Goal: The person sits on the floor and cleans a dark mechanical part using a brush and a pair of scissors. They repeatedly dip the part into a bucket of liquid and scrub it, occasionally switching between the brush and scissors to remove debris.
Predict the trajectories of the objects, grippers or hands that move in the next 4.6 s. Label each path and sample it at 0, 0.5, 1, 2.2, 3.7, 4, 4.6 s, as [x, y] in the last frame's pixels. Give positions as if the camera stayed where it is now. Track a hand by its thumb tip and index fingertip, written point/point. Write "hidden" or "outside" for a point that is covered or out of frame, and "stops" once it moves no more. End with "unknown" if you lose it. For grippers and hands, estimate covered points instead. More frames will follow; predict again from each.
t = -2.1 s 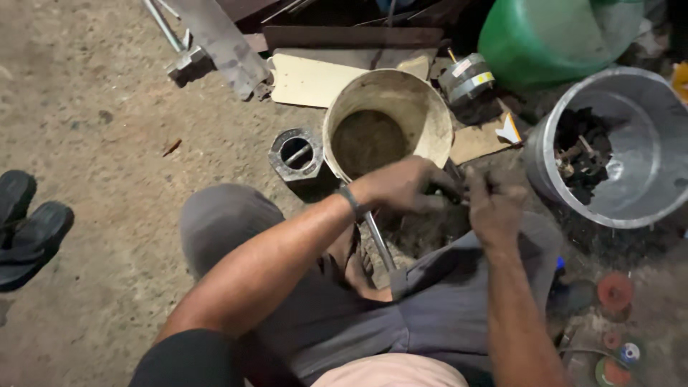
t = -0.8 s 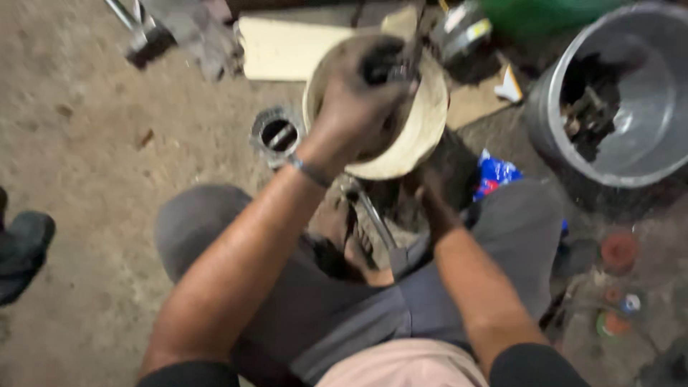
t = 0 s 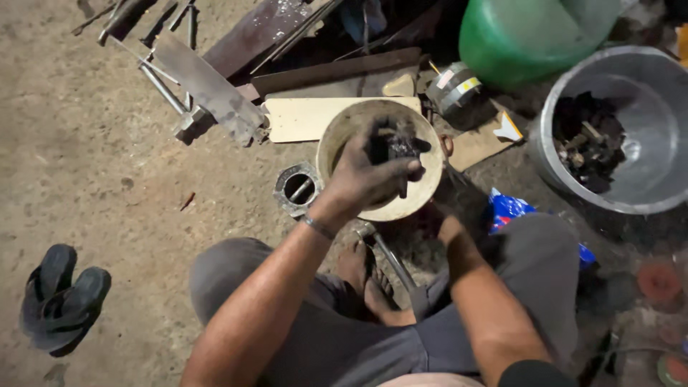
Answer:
dark motor armature: [403, 151] [421, 155] [427, 164] [400, 151] [409, 167] [413, 162] [406, 156]
red-handled pliers: hidden [482, 210] [475, 201] [452, 225] [508, 260] [516, 263] [485, 273]
left hand: [412, 166]/[400, 127] [419, 177]/[417, 133] [426, 188]/[429, 144] [403, 144]/[391, 121] [421, 166]/[419, 163] [425, 166]/[420, 167] [418, 160]/[410, 142]
right hand: [415, 202]/[417, 202] [480, 216]/[475, 207] [469, 224]/[483, 216] [442, 247]/[459, 252] [535, 302]/[534, 281] [557, 320]/[535, 295] [502, 315]/[528, 309]

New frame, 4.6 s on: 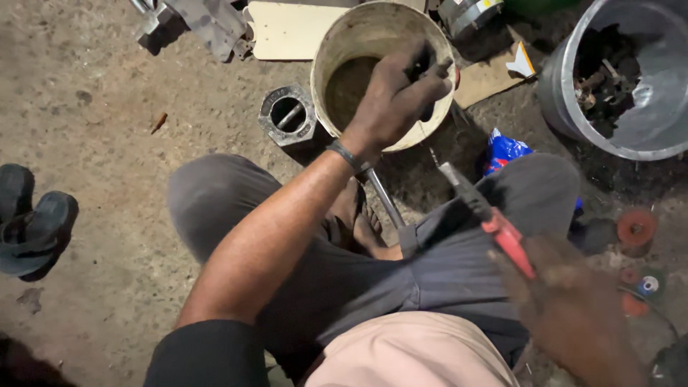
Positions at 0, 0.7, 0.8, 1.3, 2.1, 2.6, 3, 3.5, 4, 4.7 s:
dark motor armature: [427, 77] [412, 90] [406, 93] [400, 103] [426, 106] [436, 133] [446, 148] [436, 151] [438, 159] [426, 115]
red-handled pliers: [490, 220] [480, 225] [471, 226] [451, 227] [490, 219] [509, 194] [501, 197] [494, 202] [473, 227] [448, 222]
left hand: [442, 84]/[434, 62] [425, 70]/[430, 47] [402, 58]/[423, 62] [391, 60]/[420, 73] [427, 135]/[439, 57] [434, 155]/[463, 89] [458, 175]/[479, 101] [439, 171]/[471, 104] [457, 205]/[487, 129] [420, 87]/[438, 83]
right hand: [501, 264]/[529, 260] [503, 286]/[482, 258] [483, 279]/[472, 260] [450, 265]/[460, 259] [482, 254]/[490, 240] [505, 231]/[514, 209] [492, 228]/[505, 207] [494, 230]/[509, 207] [476, 259]/[465, 234] [444, 249]/[442, 259]

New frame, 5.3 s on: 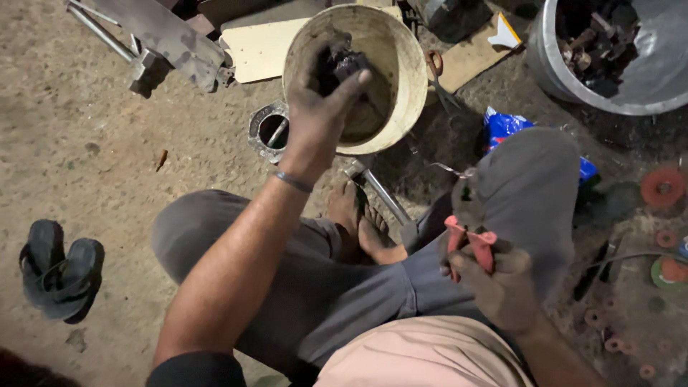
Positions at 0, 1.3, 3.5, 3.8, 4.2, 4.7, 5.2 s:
dark motor armature: [344, 71] [353, 97] hidden hidden [385, 75] [402, 87] [385, 73]
red-handled pliers: [469, 228] [411, 175] [432, 163] stops
left hand: [370, 79]/[344, 40] [325, 64]/[359, 40] unknown
right hand: [456, 254]/[450, 224] [408, 203]/[422, 195] [353, 184]/[356, 182] [387, 177]/[385, 174] [447, 107]/[448, 82] [475, 72]/[455, 68] [478, 90]/[466, 100]

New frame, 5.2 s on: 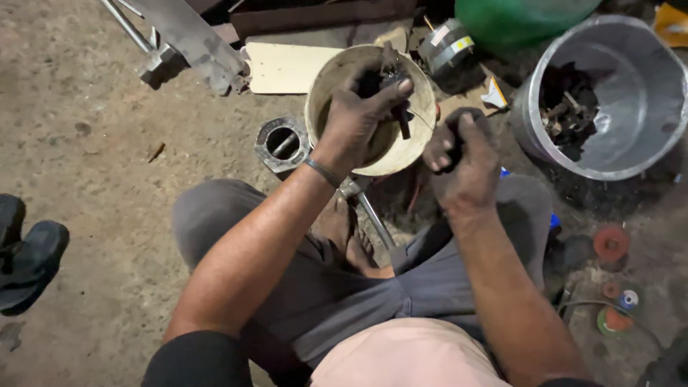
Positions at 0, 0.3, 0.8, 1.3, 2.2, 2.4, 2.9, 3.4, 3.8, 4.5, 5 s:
dark motor armature: [396, 91] [405, 132] [380, 78] [412, 120] [383, 77] [374, 79] [405, 77] [409, 117] [408, 124] [415, 132] [347, 77]
left hand: [406, 89]/[394, 64] [412, 142]/[419, 113] [403, 93]/[375, 56] [421, 134]/[414, 99] [403, 83]/[383, 56] [405, 91]/[382, 58] [405, 93]/[404, 68] [409, 133]/[404, 105] [425, 146]/[408, 120] [435, 149]/[423, 120] [345, 46]/[348, 49]
right hand: [469, 116]/[458, 123] [539, 93]/[527, 98] [479, 138]/[477, 130] [429, 158]/[428, 130] [452, 139]/[449, 144] [438, 152]/[441, 147] [492, 124]/[487, 126] [468, 142]/[469, 135] [446, 152]/[446, 141] [463, 159]/[463, 157] [512, 152]/[513, 144]

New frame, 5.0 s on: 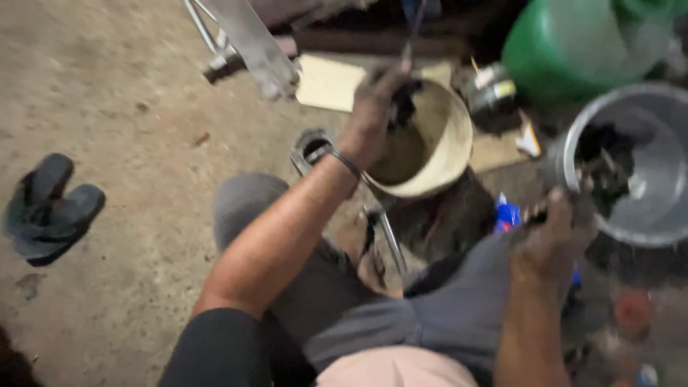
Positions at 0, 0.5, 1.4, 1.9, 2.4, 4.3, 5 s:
dark motor armature: [402, 99] [424, 106] [451, 93] [434, 104] [459, 109] hidden hidden
red-handled pliers: [435, 219] hidden hidden [473, 186] [487, 189] [456, 193] [427, 207]
left hand: [407, 71]/[407, 74] [414, 90]/[426, 78] [455, 111]/[457, 74] [458, 125]/[447, 83] [462, 133]/[465, 83] unknown
right hand: [553, 194]/[555, 187] [425, 171]/[428, 163] [434, 203]/[437, 198] [473, 196]/[470, 185] [468, 204]/[473, 191] [446, 209]/[448, 211] [432, 197]/[429, 187]

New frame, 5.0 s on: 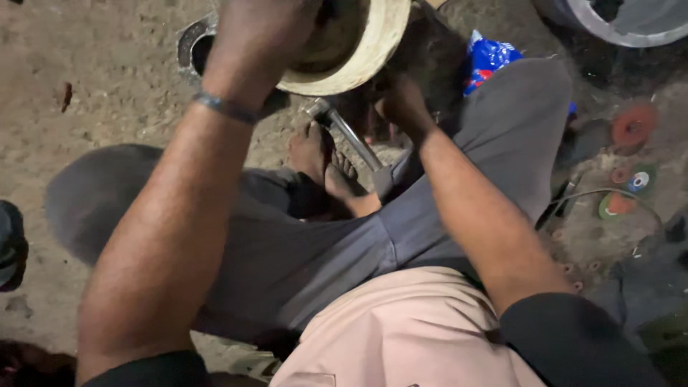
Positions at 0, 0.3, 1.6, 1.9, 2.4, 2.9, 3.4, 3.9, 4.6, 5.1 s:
dark motor armature: hidden hidden hidden hidden hidden [133, 182] [203, 45] [390, 53] [468, 108] [463, 128]
orange-handled scissors: hidden hidden hidden hidden hidden hidden hidden outside [585, 189] [538, 245]
right hand: [382, 95]/[376, 83] [539, 27]/[538, 34] [486, 185]/[488, 184] [447, 160]/[448, 155] [418, 100]/[420, 96] [408, 121]/[410, 119] [401, 107]/[403, 106] outside [523, 157]/[519, 140] [499, 193]/[510, 191]

